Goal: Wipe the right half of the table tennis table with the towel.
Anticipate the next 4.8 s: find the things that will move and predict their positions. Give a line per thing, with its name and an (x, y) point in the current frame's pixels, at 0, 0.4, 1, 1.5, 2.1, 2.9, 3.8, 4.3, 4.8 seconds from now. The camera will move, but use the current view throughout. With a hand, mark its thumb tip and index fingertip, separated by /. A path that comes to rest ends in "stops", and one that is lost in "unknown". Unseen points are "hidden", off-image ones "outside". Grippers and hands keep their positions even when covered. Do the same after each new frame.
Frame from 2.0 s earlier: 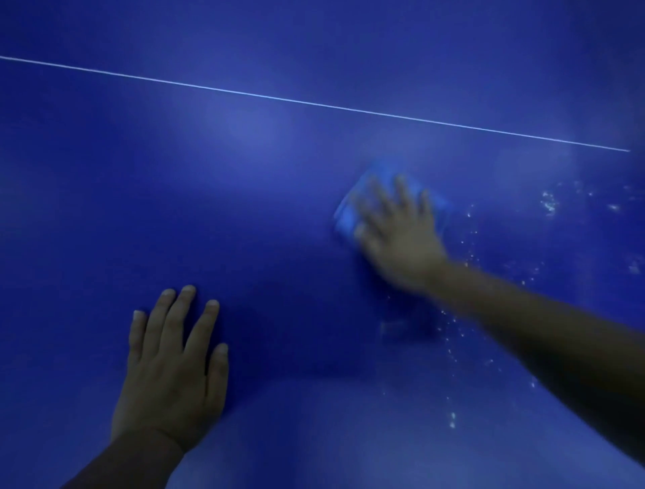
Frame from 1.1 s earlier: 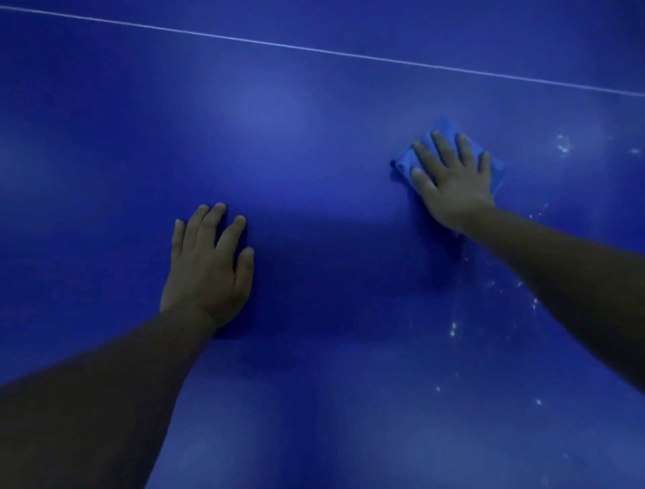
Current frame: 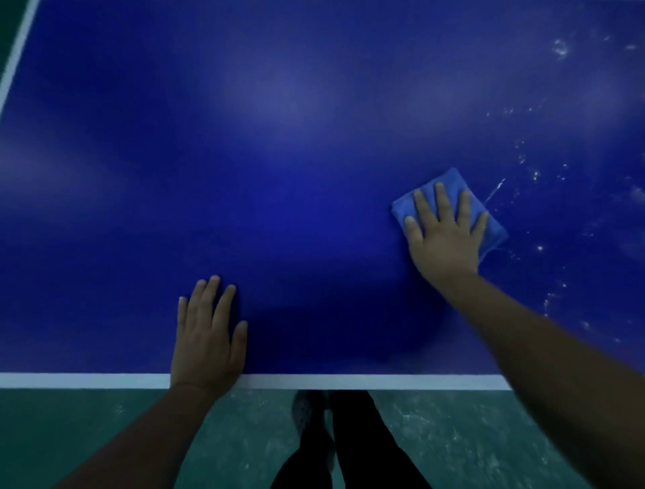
blue folded towel: (450, 220) (436, 260) (514, 335) (561, 342) (480, 336) (496, 280) (477, 73) (487, 23) (527, 12)
left hand: (242, 320)/(228, 291) (238, 320)/(228, 288) (240, 322)/(228, 289) (241, 324)/(229, 289) (244, 328)/(238, 291) (385, 263)/(372, 239) (419, 117)/(392, 104) (415, 120)/(389, 107) (415, 121)/(388, 111)
right hand: (410, 217)/(419, 190) (400, 263)/(405, 230) (483, 305)/(512, 290) (532, 308)/(563, 296) (444, 314)/(466, 288) (467, 300)/(451, 271) (457, 87)/(442, 70) (462, 26)/(459, 6) (502, 1)/outside

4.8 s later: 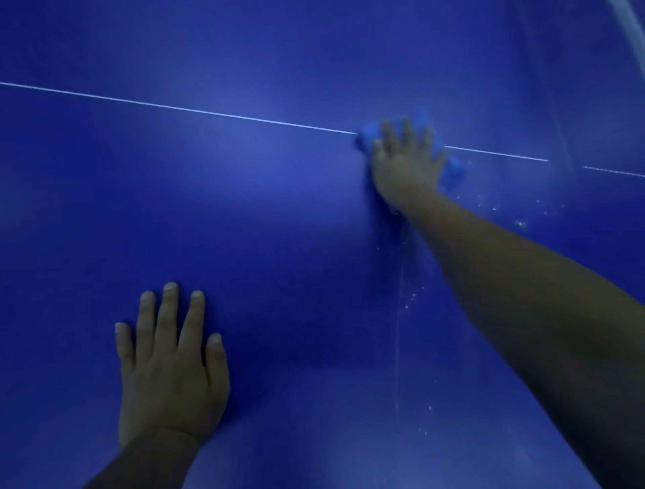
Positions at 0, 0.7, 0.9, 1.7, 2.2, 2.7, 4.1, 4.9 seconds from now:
blue folded towel: (408, 159) (406, 212) (406, 289) (403, 192) (456, 193) (457, 173) outside outside
left hand: (214, 334)/(192, 295) (212, 334)/(190, 293) (213, 335)/(192, 293) (212, 334)/(190, 291) (210, 334)/(190, 291) (213, 333)/(191, 291) outside outside
right hand: (377, 144)/(387, 121) (377, 222)/(372, 194) (380, 310)/(364, 276) (372, 186)/(372, 158) (426, 174)/(435, 151) (426, 160)/(433, 139) outside outside

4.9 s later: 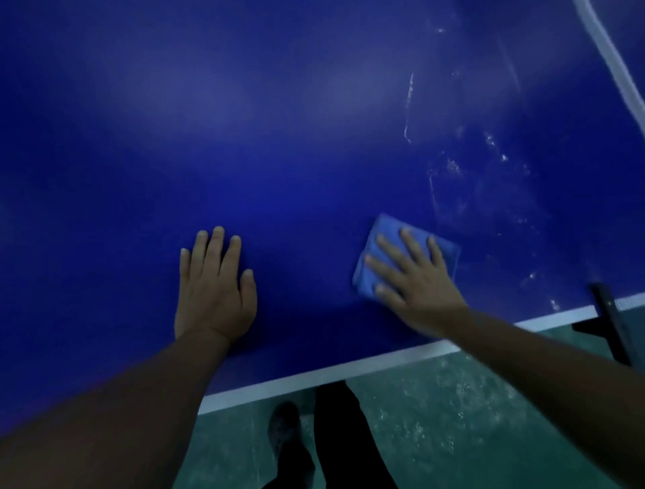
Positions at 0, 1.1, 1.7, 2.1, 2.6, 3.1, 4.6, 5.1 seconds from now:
blue folded towel: (406, 267) (500, 322) (345, 321) (366, 276) (393, 242) (396, 286) (403, 36) (348, 8)
left hand: (246, 269)/(231, 237) (244, 271)/(228, 239) (245, 271)/(228, 238) (243, 267)/(229, 237) (244, 268)/(228, 237) (246, 269)/(230, 238) (346, 105)/(325, 96) (344, 111)/(324, 99)
right hand: (377, 282)/(367, 251) (472, 297)/(494, 278) (312, 341)/(307, 305) (327, 291)/(330, 255) (364, 251)/(363, 221) (373, 310)/(358, 281) (388, 50)/(375, 35) (326, 8)/outside

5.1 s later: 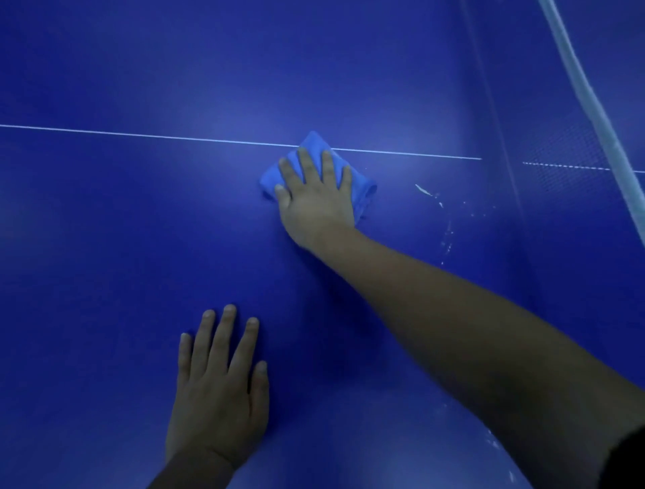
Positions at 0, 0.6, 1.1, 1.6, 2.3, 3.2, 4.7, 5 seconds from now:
blue folded towel: (319, 184) (381, 191) (405, 202) (469, 178) (470, 243) (504, 300) (428, 244) (433, 343)
right hand: (284, 187)/(290, 160) (345, 177)/(356, 155) (372, 192)/(383, 166) (439, 158)/(458, 145) (437, 217)/(461, 199) (469, 278)/(492, 255) (408, 246)/(394, 228) (409, 361)/(385, 331)

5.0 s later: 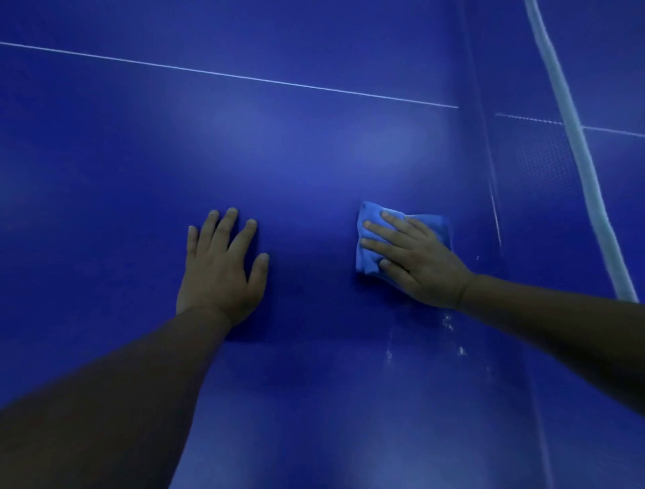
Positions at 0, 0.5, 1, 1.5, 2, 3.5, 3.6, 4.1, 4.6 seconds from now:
blue folded towel: (403, 245) (391, 357) outside outside outside outside outside outside outside
left hand: (263, 253)/(249, 222) (231, 386)/(226, 338) outside outside outside outside outside outside outside
right hand: (382, 258)/(364, 240) (360, 382)/(349, 338) outside outside/(287, 480) outside outside outside outside outside

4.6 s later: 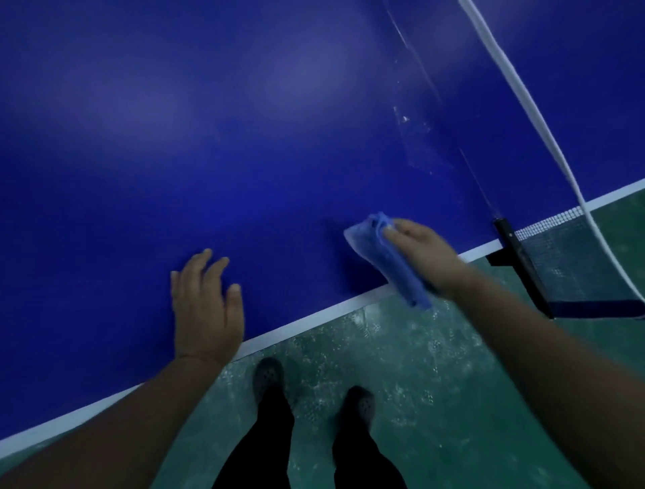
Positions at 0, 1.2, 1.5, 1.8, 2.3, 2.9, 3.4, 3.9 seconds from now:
blue folded towel: (388, 257) (368, 214) (334, 218) (341, 187) (287, 168) (314, 272) (353, 256) (429, 233)
left hand: (232, 283)/(222, 263) (181, 295)/(167, 278) (182, 297)/(168, 279) (182, 296)/(168, 278) (178, 295)/(169, 277) (179, 297)/(167, 279) (193, 285)/(176, 268) (300, 157)/(296, 136)
right hand: (380, 229)/(370, 236) (355, 225)/(337, 209) (317, 232)/(304, 212) (320, 193)/(306, 175) (261, 172)/(251, 150) (289, 281)/(274, 259) (324, 250)/(325, 226) (412, 212)/(420, 196)

